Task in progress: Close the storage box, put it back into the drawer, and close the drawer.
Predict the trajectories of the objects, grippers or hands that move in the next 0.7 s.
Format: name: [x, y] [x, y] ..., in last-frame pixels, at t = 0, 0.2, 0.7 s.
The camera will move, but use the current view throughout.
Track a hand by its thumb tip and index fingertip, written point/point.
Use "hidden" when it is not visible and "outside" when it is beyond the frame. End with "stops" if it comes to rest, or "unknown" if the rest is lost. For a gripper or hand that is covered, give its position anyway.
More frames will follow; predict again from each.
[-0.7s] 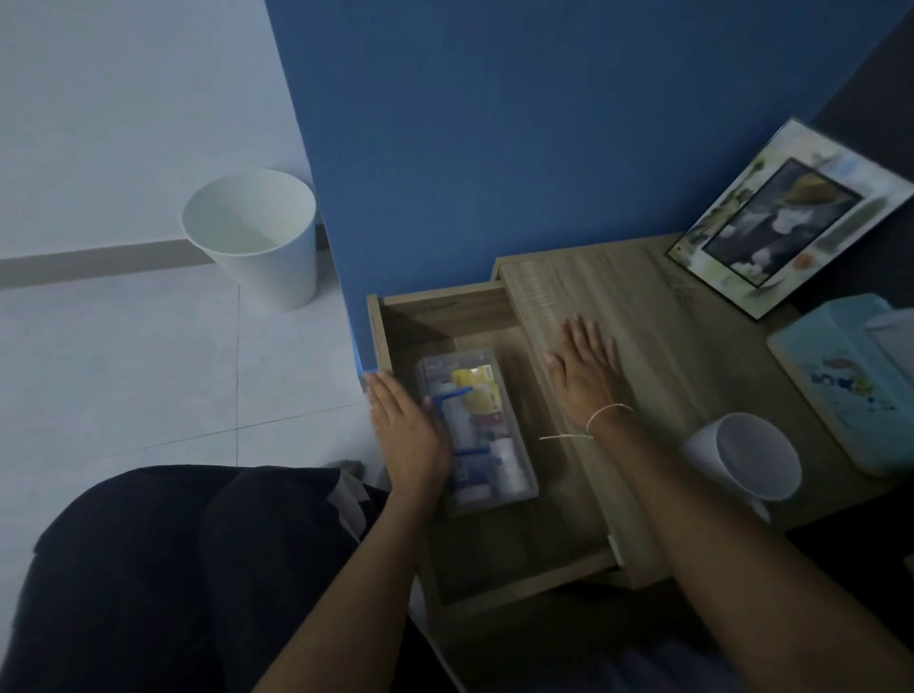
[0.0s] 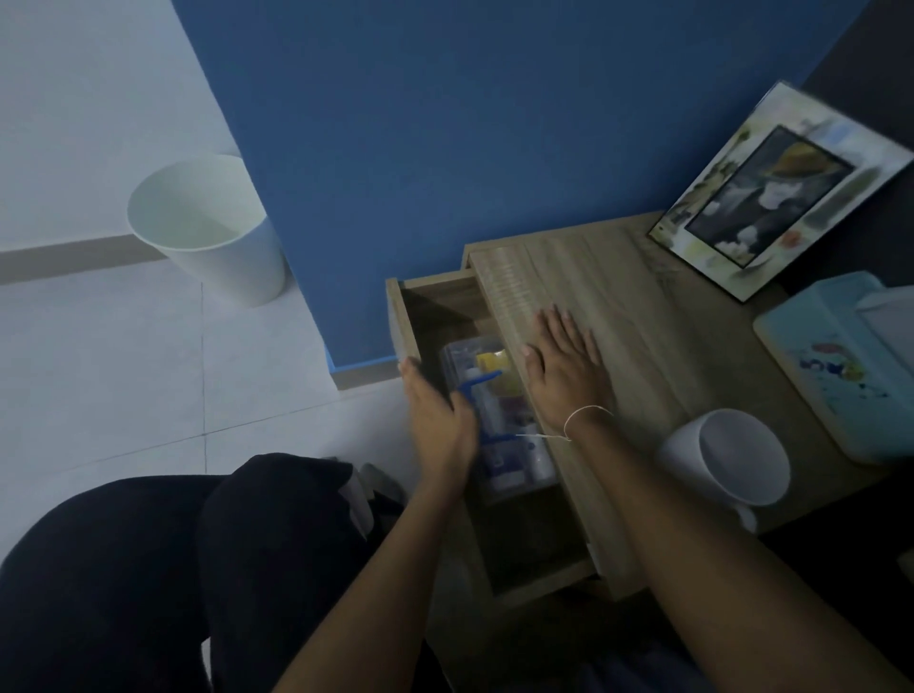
wooden nightstand drawer: [486, 440] [493, 433] [516, 426]
left hand: [452, 391]/[407, 352] [472, 385]/[445, 350] [497, 396]/[501, 360]

